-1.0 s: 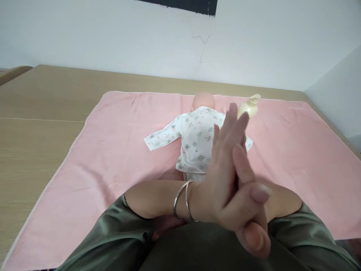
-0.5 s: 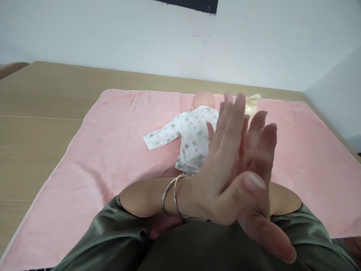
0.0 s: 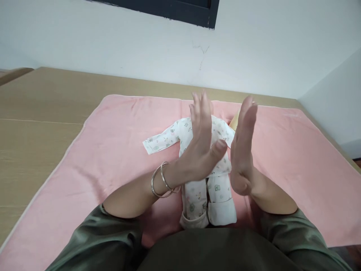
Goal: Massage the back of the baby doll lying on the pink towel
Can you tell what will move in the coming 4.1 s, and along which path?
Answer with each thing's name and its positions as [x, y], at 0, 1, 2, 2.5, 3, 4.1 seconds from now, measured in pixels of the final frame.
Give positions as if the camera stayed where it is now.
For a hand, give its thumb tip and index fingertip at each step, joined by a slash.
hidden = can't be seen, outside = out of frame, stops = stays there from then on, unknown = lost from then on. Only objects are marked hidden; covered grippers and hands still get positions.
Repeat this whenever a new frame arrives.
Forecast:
left hand: [226, 141]/[211, 84] [197, 129]/[199, 121] [200, 125]/[202, 118] [201, 126]/[198, 117] [201, 131]/[199, 120] [201, 127]/[196, 117]
right hand: [223, 179]/[269, 102] [203, 134]/[196, 125] [203, 133]/[201, 121] [205, 125]/[209, 116] [206, 125]/[206, 114] [208, 123]/[206, 114]

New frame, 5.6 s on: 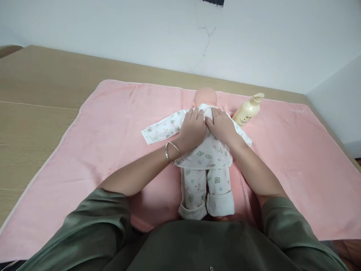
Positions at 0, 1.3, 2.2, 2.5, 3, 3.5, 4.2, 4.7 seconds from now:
right hand: [207, 117]/[211, 111] [207, 118]/[210, 108] [206, 125]/[208, 113] [207, 119]/[208, 109] stops

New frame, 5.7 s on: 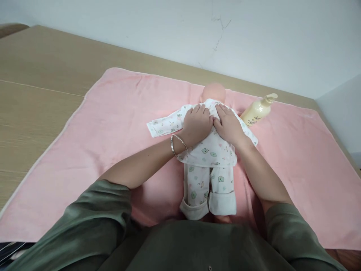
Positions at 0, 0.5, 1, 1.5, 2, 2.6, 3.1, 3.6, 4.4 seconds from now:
left hand: [210, 115]/[208, 115] [211, 117]/[207, 118] [211, 115]/[208, 110] [208, 115]/[208, 113] [208, 116]/[209, 112] [208, 116]/[209, 110] [207, 115]/[208, 111] [213, 108]/[211, 98] [249, 76]/[252, 89]
right hand: [214, 117]/[215, 105] [216, 115]/[216, 107] [217, 120]/[215, 115] [215, 117]/[216, 109] [216, 119]/[218, 101] [218, 120]/[217, 102] [213, 121]/[208, 111] [234, 119]/[237, 90] [263, 96]/[259, 95]

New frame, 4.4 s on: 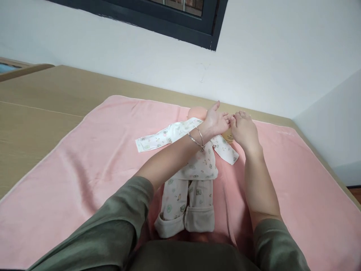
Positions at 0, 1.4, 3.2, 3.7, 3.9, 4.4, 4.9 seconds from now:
left hand: [221, 103]/[228, 112] [197, 119]/[203, 118] unknown
right hand: [234, 118]/[233, 117] [202, 131]/[208, 130] [178, 187]/[186, 122] [173, 194]/[168, 146] [189, 184]/[178, 120] [162, 167]/[169, 127] [189, 142]/[187, 134]

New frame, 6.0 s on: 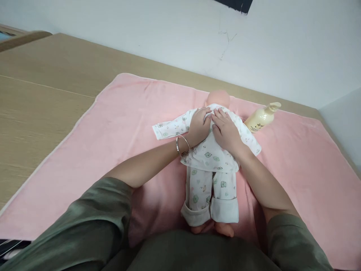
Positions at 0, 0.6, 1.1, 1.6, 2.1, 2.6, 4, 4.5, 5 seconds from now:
right hand: [214, 125]/[208, 115] [217, 123]/[214, 114] [221, 125]/[223, 113] [221, 124]/[223, 114] [220, 126]/[223, 115] [221, 119]/[223, 110] [221, 118]/[221, 110] stops

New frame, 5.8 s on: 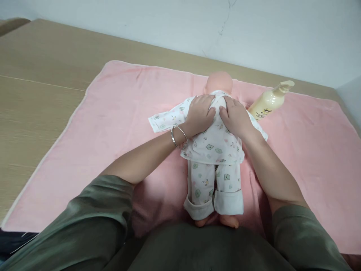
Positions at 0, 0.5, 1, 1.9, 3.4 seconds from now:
right hand: [221, 106]/[220, 98] [220, 109]/[220, 99] [218, 108]/[220, 98] [219, 105]/[222, 95] [224, 101]/[226, 87]

